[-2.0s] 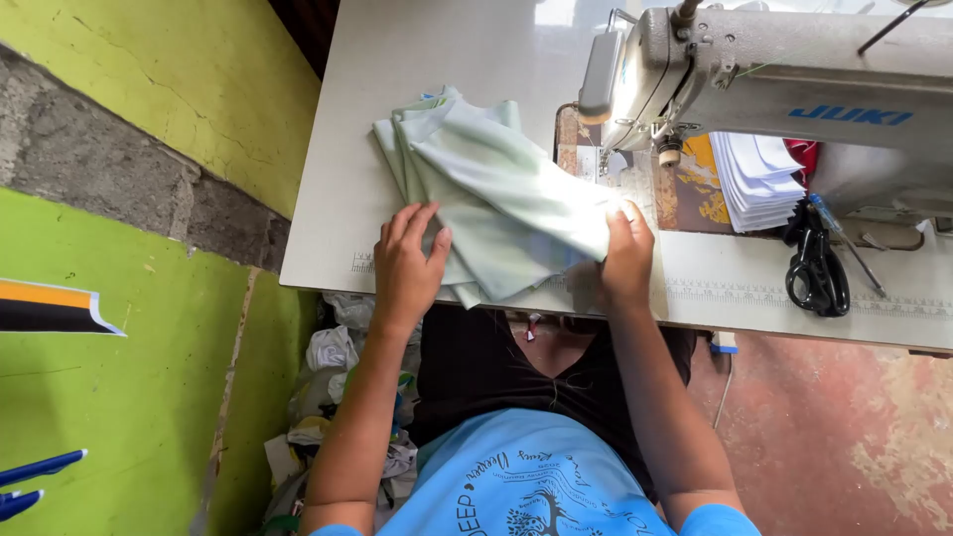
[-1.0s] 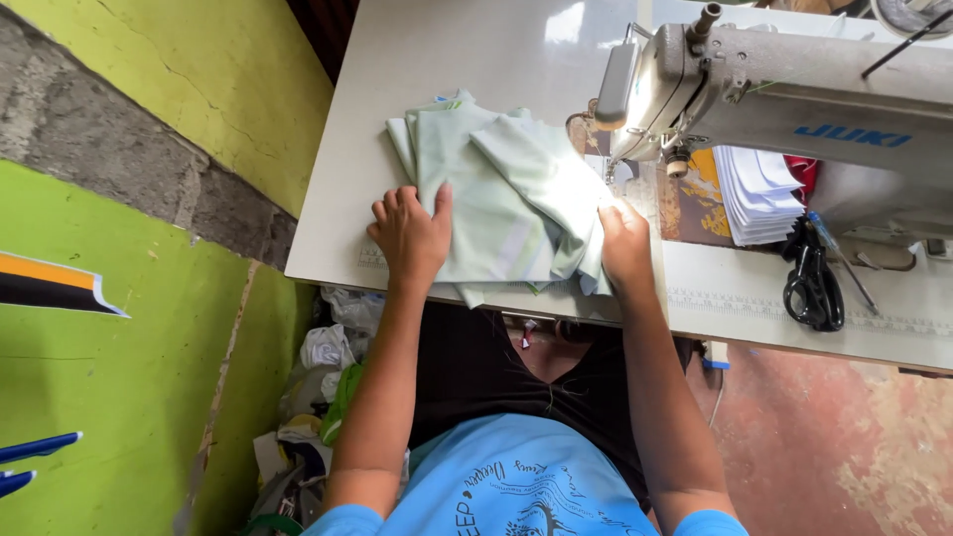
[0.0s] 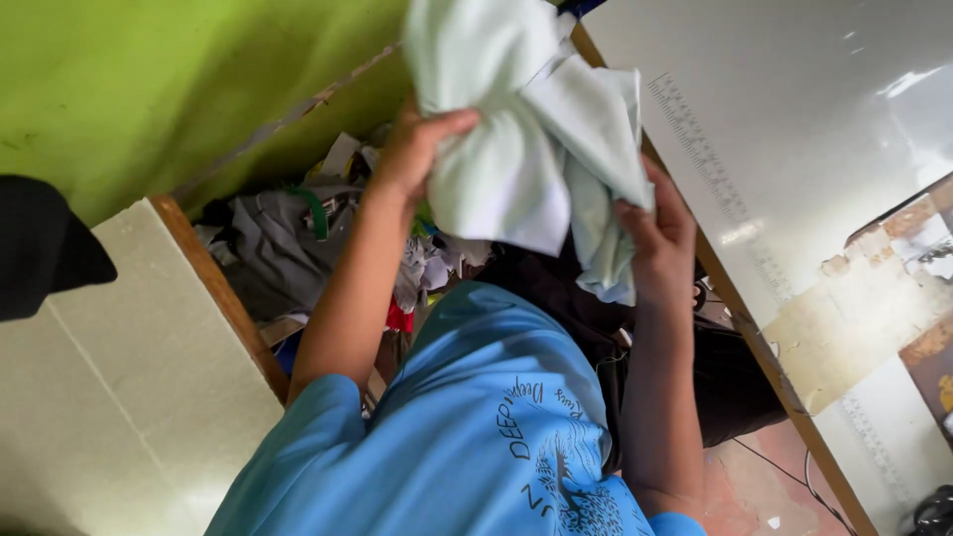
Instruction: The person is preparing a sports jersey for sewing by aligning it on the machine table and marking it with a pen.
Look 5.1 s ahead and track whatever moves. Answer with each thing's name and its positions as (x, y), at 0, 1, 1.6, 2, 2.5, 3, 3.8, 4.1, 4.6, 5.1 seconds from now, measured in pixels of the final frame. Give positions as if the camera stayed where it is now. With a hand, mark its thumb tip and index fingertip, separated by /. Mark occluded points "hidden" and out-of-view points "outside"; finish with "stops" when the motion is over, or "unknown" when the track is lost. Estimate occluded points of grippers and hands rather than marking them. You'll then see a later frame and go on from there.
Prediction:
pale green fabric piece: (488, 119) (484, 100) (469, 98) (469, 98) hidden hidden hidden hidden hidden hidden
pale green fabric piece: (602, 164) (809, 219) (695, 181) (511, 128) hidden hidden hidden hidden hidden hidden
green, white and blue sports jersey: (423, 220) (423, 220) (442, 166) (396, 131) (586, 145) (940, 172) outside outside outside outside
left hand: (482, 119)/(477, 74) (477, 113)/(454, 103) (419, 190)/(417, 190) (384, 127)/(382, 122) (499, 72)/(520, 56) outside (616, 265)/(621, 256) outside (923, 263)/(948, 247) (883, 289)/(930, 266)
right hand: (627, 204)/(633, 156) (893, 234)/outside (714, 211)/(749, 172) (518, 143)/(530, 105) (567, 211)/(569, 210) unknown

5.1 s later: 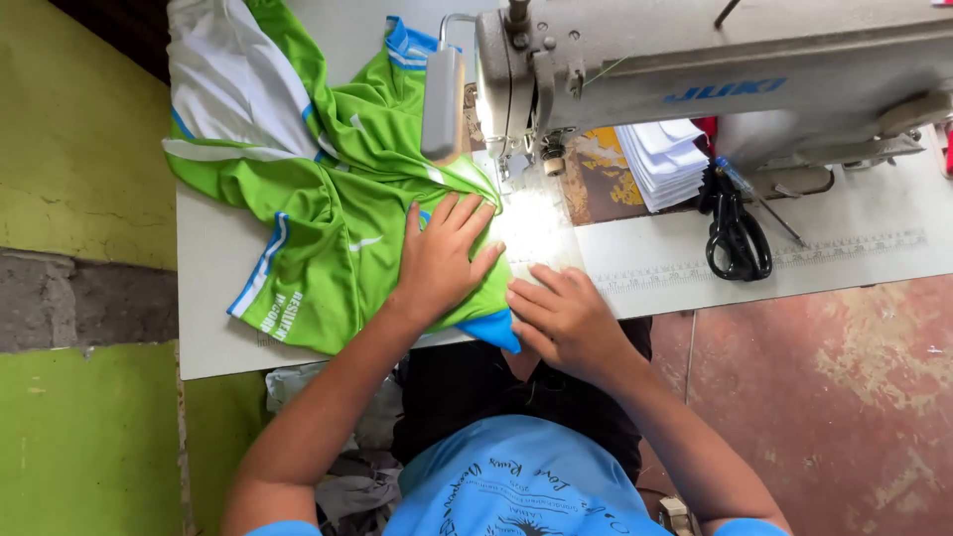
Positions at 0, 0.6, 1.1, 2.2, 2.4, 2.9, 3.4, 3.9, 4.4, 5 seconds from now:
green, white and blue sports jersey: (335, 179) (337, 139) (336, 137) (334, 139) (334, 138) (337, 138) (337, 134) (338, 136) (337, 135) (348, 131)
left hand: (499, 242)/(493, 203) (501, 199)/(496, 143) (508, 195)/(497, 137) (511, 192)/(488, 142) (512, 191)/(484, 147) (512, 195)/(490, 149) (514, 195)/(492, 150) (514, 193)/(487, 154) (514, 189)/(489, 149) (513, 188)/(485, 159)
right hand: (510, 320)/(501, 293) (515, 254)/(506, 223) (523, 242)/(509, 217) (530, 238)/(513, 213) (529, 239)/(512, 212) (552, 243)/(539, 221) (819, 192)/(875, 144) (812, 187)/(858, 150) (807, 188)/(855, 150) (821, 187)/(866, 148)

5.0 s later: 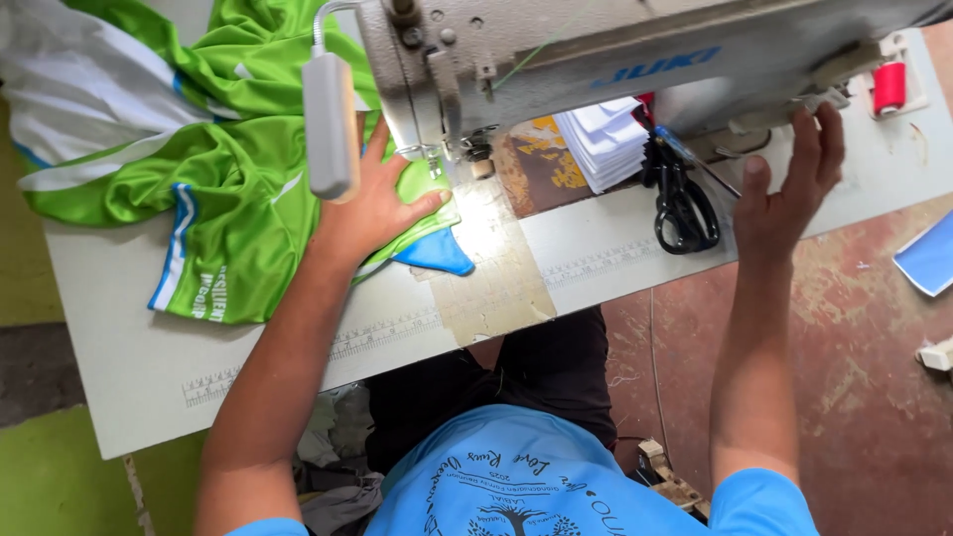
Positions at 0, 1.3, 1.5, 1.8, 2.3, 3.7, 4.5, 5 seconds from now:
green, white and blue sports jersey: (238, 156) (223, 171) (228, 181) stops
blue ballpoint pen: (697, 161) (742, 340) (622, 282) (523, 198) (501, 192) stops
left hand: (443, 194)/(409, 162) (439, 205)/(413, 159) (437, 222)/(416, 156) (439, 232)/(415, 161) (439, 232)/(417, 163) (443, 227)/(423, 171) (439, 230)/(418, 175) (443, 227)/(423, 179)
right hand: (760, 160)/(800, 112) (700, 319)/(712, 292) (575, 271)/(574, 244) (474, 203)/(467, 198) (456, 190)/(448, 192) (460, 191)/(454, 195) (454, 192)/(446, 188) (457, 192)/(453, 198)

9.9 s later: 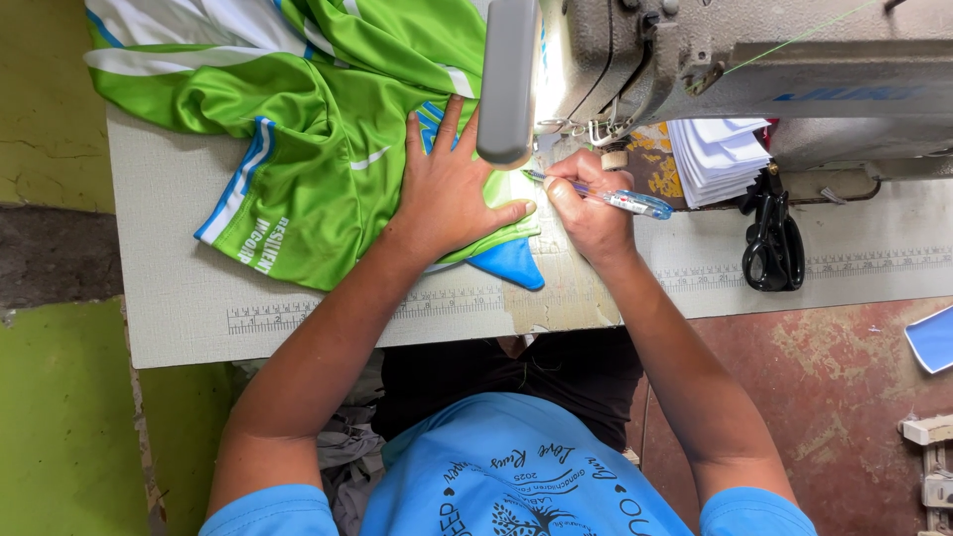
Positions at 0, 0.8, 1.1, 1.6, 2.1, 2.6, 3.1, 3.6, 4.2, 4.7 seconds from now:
green, white and blue sports jersey: (317, 115) (316, 114) (316, 114) (316, 114) (317, 114) (318, 113) (324, 112) (319, 99) (321, 75) (321, 76)
blue ballpoint pen: (600, 192) (601, 191) (610, 193) (607, 194) (605, 194) (622, 191) (641, 201) (633, 204) (623, 174) (618, 179)
left hand: (534, 210)/(527, 150) (534, 210)/(529, 149) (534, 210)/(526, 146) (533, 210)/(521, 147) (535, 210)/(521, 146) (533, 217)/(525, 148) (518, 214)/(516, 146) (528, 197)/(520, 120) (526, 180)/(519, 104) (524, 178)/(518, 109)
right hand: (556, 179)/(551, 181) (558, 178)/(553, 180) (566, 184)/(556, 185) (562, 184)/(554, 188) (562, 185)/(553, 189) (570, 172)/(573, 162) (585, 178)/(588, 177) (578, 196)/(574, 186) (576, 166)/(567, 174) (567, 167)/(558, 169)

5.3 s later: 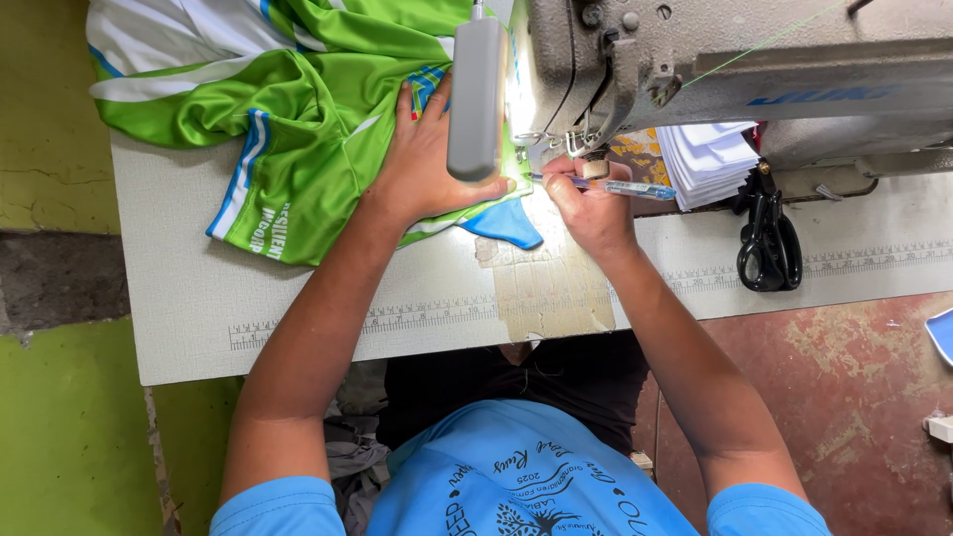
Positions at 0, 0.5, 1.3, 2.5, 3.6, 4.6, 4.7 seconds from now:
left hand: (510, 191)/(506, 120) (510, 190)/(508, 117) (509, 190)/(492, 93) (509, 188)/(488, 89) stops

